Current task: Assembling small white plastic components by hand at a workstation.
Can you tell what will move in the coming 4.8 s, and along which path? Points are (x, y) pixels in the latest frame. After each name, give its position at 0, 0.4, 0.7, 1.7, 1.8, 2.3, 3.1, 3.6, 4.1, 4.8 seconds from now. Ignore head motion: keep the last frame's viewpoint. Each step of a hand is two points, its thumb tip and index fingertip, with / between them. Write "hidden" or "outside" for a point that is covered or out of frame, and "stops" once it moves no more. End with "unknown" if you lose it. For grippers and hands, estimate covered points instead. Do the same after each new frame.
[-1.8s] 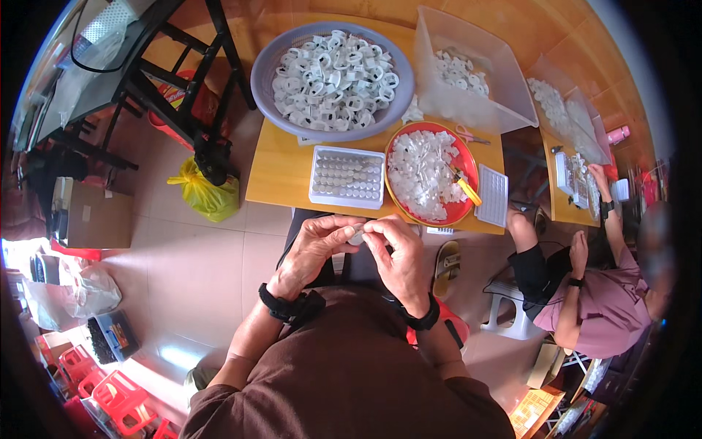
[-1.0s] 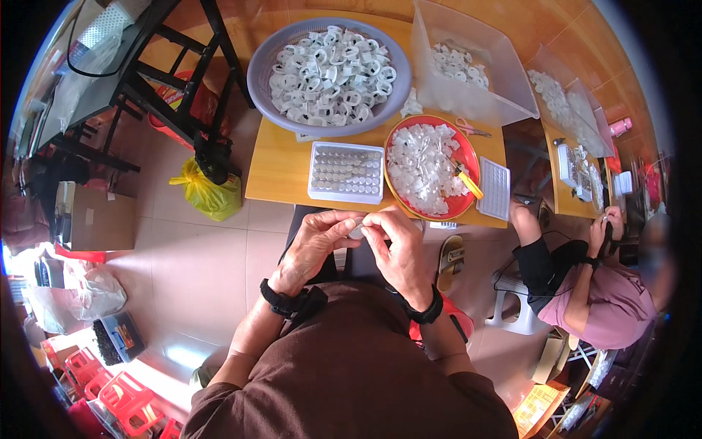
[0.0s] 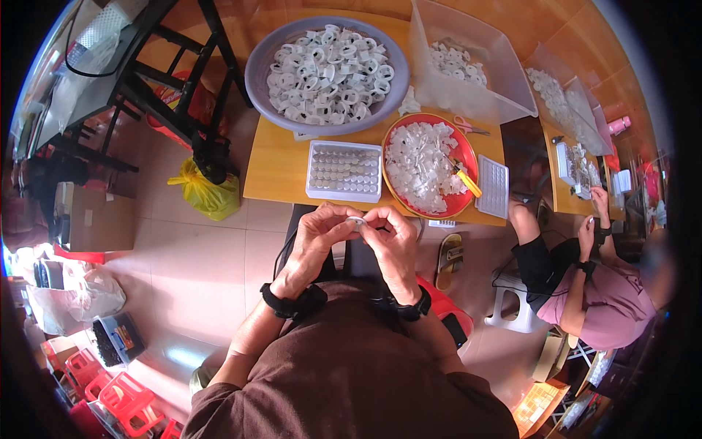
left hand: (353, 222)/(359, 217) (355, 227)/(358, 219) (352, 221)/(353, 214) (347, 234)/(356, 217) (348, 235)/(355, 219) (352, 240)/(354, 225) (351, 233)/(359, 206) (354, 226)/(353, 211) stops

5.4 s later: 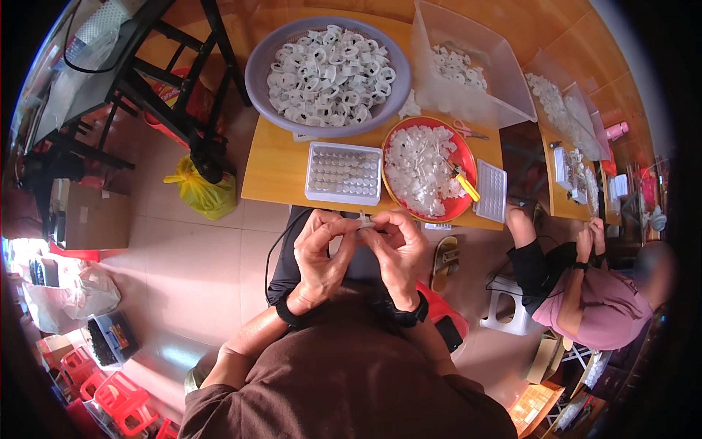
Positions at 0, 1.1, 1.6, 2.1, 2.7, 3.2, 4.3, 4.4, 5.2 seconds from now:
small white plastic assembly with stem: (364, 223) (361, 223) (366, 221) (363, 219) (366, 219) (364, 219) (359, 220) (361, 220) (368, 242)
left hand: (350, 231)/(355, 223) (351, 233)/(356, 208) (352, 228)/(362, 206) (354, 230)/(352, 216) (357, 230)/(355, 215) (351, 231)/(356, 217) (350, 229)/(350, 219) (351, 233)/(350, 224) (351, 250)/(352, 248)
right hand: (362, 231)/(371, 220) (366, 229)/(366, 211) (367, 227)/(369, 211) (370, 230)/(377, 224) (371, 224)/(378, 218) (365, 228)/(370, 209) (362, 228)/(366, 216) (364, 231)/(367, 219) (368, 250)/(380, 240)

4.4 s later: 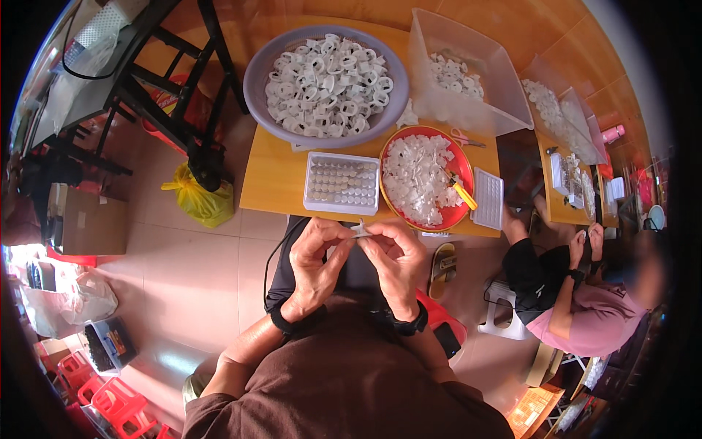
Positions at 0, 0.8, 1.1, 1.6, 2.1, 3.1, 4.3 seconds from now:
small white plastic assembly with stem: (360, 230) (367, 252) (365, 244) (366, 243) (371, 247) (370, 236) (363, 226)
left hand: (350, 243)/(349, 234) (351, 260)/(351, 258) (352, 257)/(348, 250) (352, 256)/(350, 251) (356, 257)/(360, 253) (360, 247)/(356, 246) (360, 234)/(357, 221)
right hand: (363, 241)/(366, 229) (368, 260)/(379, 251) (366, 253)/(377, 243) (367, 252)/(378, 242) (370, 255)/(382, 244) (376, 241)/(381, 234) (370, 232)/(371, 213)

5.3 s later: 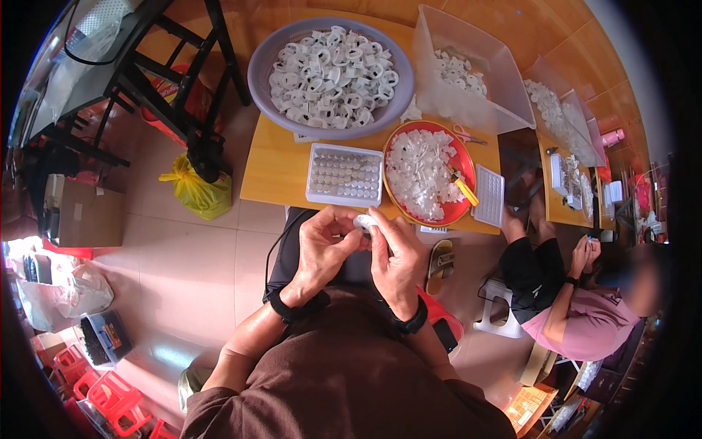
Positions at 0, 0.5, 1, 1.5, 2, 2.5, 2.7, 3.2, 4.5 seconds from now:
right hand: (375, 227)/(373, 208) (372, 231)/(373, 207) (367, 234)/(368, 212) (373, 232)/(379, 221) (377, 229)/(385, 222) (371, 230)/(378, 211) (373, 232)/(380, 213) (375, 236)/(382, 217) (365, 234)/(374, 221)

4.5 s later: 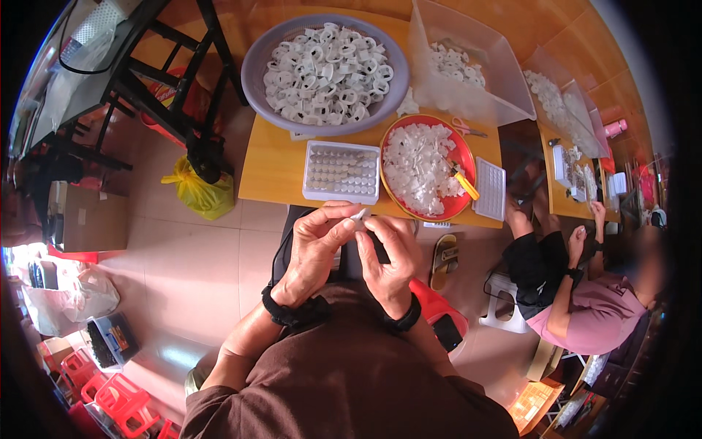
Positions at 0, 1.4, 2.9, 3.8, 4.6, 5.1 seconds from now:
small white plastic assembly with stem: (360, 217) (361, 228) (356, 227) (349, 228) (366, 223) (365, 220)
left hand: (351, 224)/(356, 207) (357, 240)/(363, 219) (359, 239)/(358, 218) (355, 237)/(351, 222) (355, 228)/(364, 214) (357, 230)/(364, 211)
right hand: (362, 231)/(370, 217) (375, 230)/(377, 225) (362, 237)/(367, 231) (356, 231)/(361, 227) (367, 230)/(375, 222) (371, 230)/(373, 222)

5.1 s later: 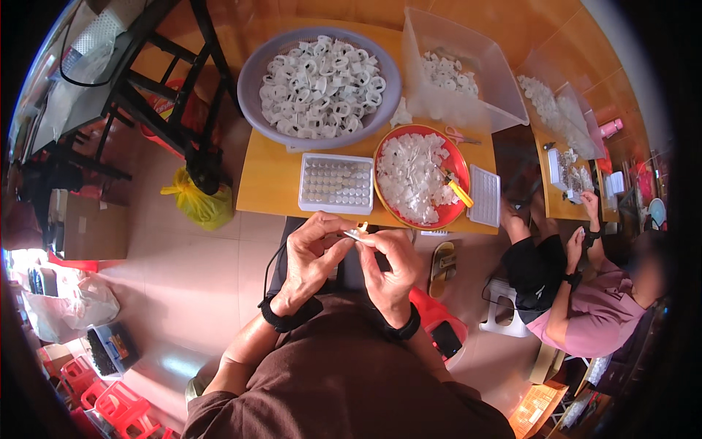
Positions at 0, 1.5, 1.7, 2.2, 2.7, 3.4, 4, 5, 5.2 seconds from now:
round white plastic housing: hidden hidden hidden hidden hidden (354, 116) (333, 225) (318, 222) (317, 222)
left hand: (349, 242)/(355, 224) (314, 223)/(320, 216) (317, 226)/(322, 221) (310, 222)/(316, 217) (301, 218)/(307, 213) (306, 223)/(312, 218) (320, 231)/(329, 215) (302, 222)/(314, 211) (302, 223)/(312, 210)
right hand: (363, 242)/(364, 234) (421, 195)/(421, 182) (422, 194)/(424, 187) (398, 182)/(400, 172) (361, 111)/(361, 106) (360, 111)/(357, 107) (344, 219)/(345, 218) (354, 189)/(357, 184) (347, 209)/(348, 202)

